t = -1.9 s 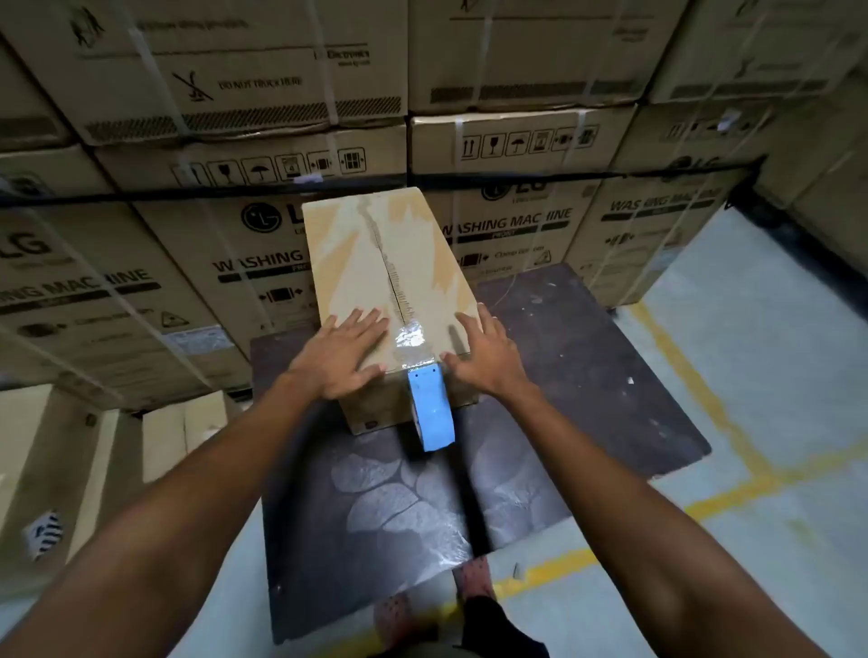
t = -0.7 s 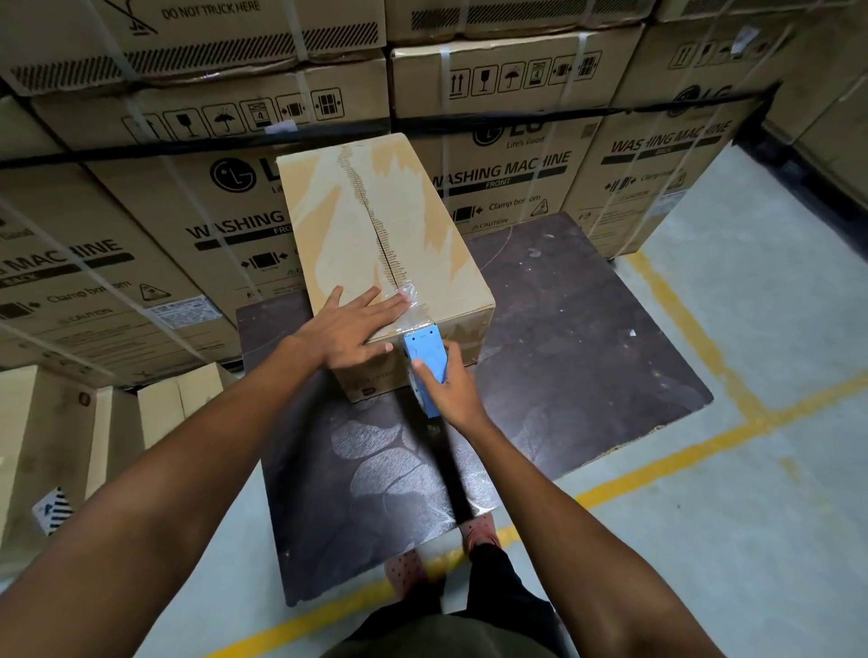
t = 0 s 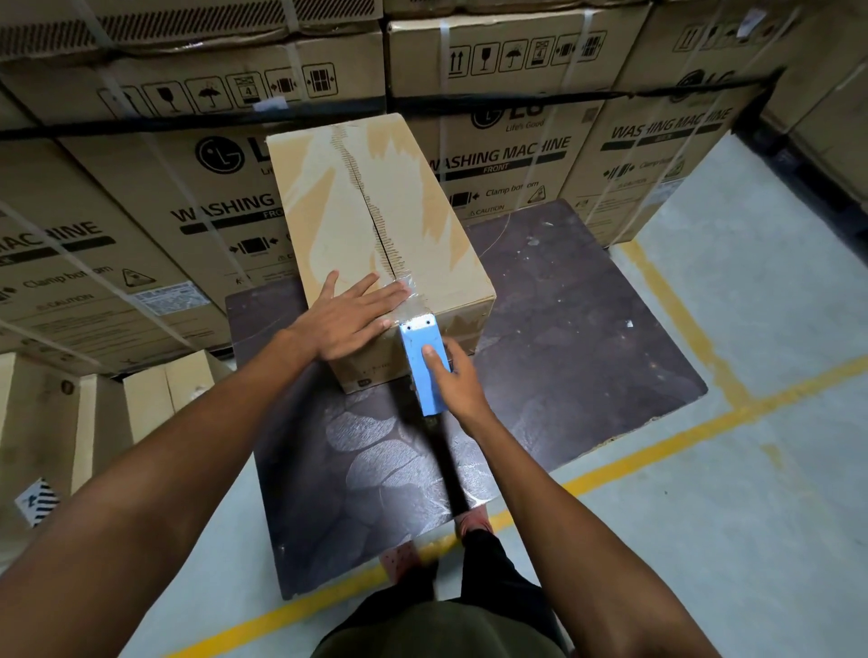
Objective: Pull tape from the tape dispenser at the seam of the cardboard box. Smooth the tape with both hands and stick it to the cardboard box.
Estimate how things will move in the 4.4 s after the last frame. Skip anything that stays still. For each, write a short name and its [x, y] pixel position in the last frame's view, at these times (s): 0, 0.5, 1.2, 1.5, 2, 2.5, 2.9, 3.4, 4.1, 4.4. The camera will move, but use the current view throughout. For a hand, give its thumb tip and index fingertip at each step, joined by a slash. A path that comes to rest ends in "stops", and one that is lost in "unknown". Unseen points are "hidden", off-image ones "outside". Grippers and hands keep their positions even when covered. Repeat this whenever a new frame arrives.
blue tape dispenser with clear tape roll: [426, 364] [428, 366] [426, 374] [423, 373] [433, 392] [465, 390] [469, 378] [475, 293] [432, 232] [425, 242]
left hand: [389, 317]/[406, 287] [396, 310]/[411, 284] [397, 309]/[411, 283] [398, 310]/[411, 284] [402, 314]/[411, 282] [424, 323]/[410, 286] [425, 327]/[406, 285] [411, 258]/[411, 226] [408, 180]/[406, 168] [397, 195]/[395, 188]
right hand: [425, 347]/[425, 344] [428, 341]/[425, 350] [426, 352]/[426, 354] [421, 344]/[416, 361] [435, 362]/[429, 385] [471, 361]/[460, 367] [478, 351]/[465, 359] [470, 277]/[476, 268] [449, 194]/[409, 214] [439, 205]/[402, 227]

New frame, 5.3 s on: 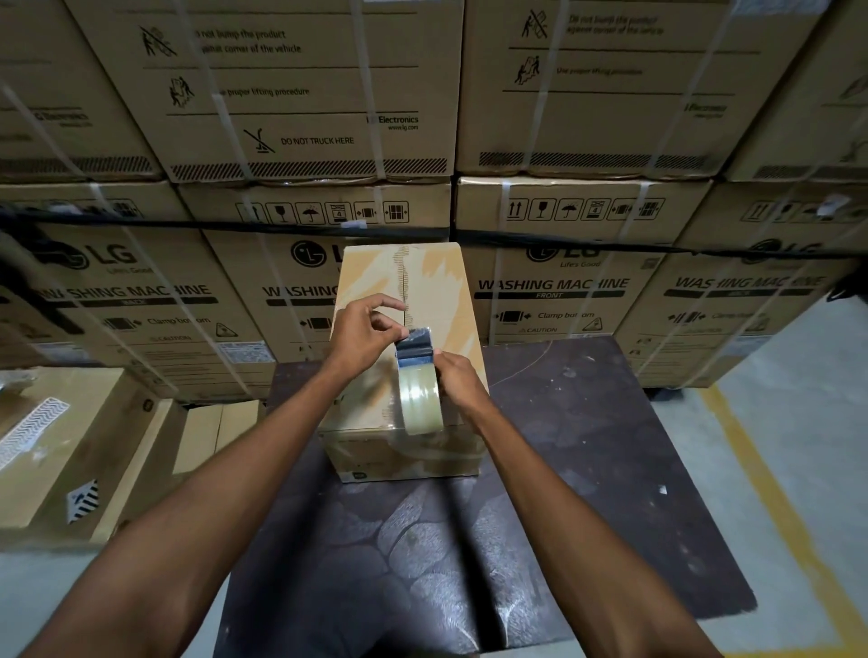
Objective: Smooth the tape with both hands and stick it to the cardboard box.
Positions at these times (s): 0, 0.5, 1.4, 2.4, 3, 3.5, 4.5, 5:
left hand: [404, 334]/[403, 311] [412, 332]/[406, 310] [418, 374]/[420, 398] [411, 362]/[419, 385] [423, 358]/[409, 391] [422, 386]/[402, 414] [393, 324]/[396, 320] [408, 321]/[409, 321]
right hand: [432, 348]/[414, 365] [434, 326]/[429, 329] [430, 328]/[430, 334] [409, 336]/[414, 340] [410, 331]/[416, 335] [412, 313]/[419, 317] [403, 308]/[413, 307] [412, 309]/[435, 307]

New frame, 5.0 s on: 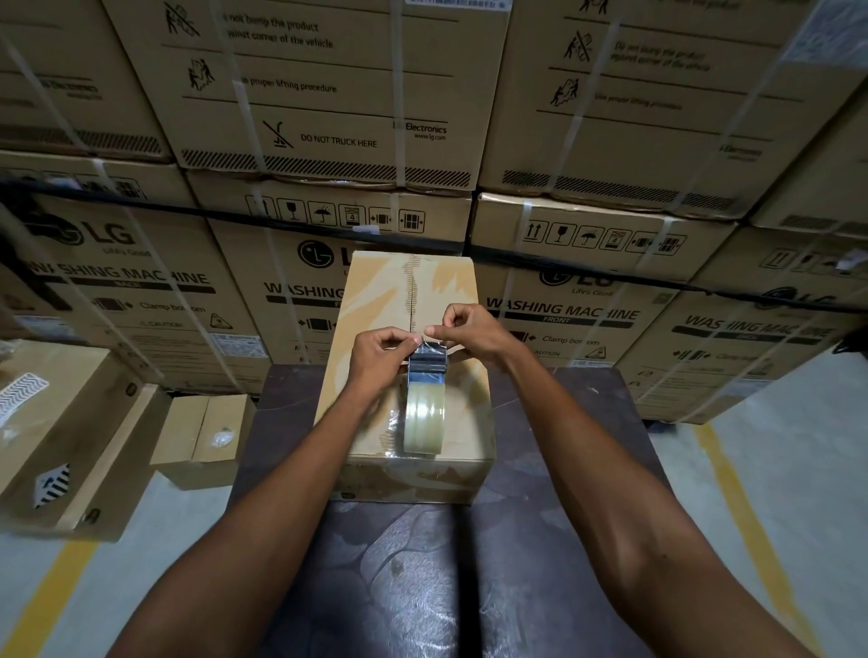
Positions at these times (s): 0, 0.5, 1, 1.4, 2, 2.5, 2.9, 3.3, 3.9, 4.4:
right hand: [423, 331]/[448, 331] [442, 342]/[447, 334] stops

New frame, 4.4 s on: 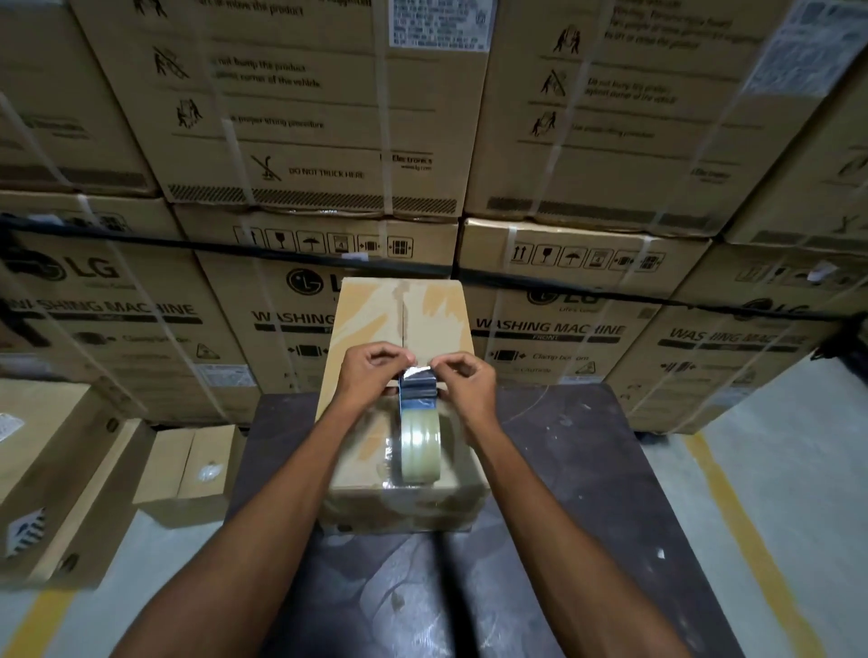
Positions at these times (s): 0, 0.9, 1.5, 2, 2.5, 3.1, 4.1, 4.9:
left hand: [410, 360]/[410, 359] [416, 363]/[411, 355] [418, 360]/[411, 352] [414, 359]/[411, 351] [413, 358]/[410, 350] [410, 360]/[407, 350] [411, 360]/[409, 353] [392, 377]/[400, 368]
right hand: [435, 368]/[435, 367] [434, 367]/[436, 365] [426, 358]/[427, 363] [436, 354]/[427, 365] [436, 357]/[431, 365] [440, 352]/[434, 364] [438, 390]/[438, 395] [425, 411]/[439, 404]

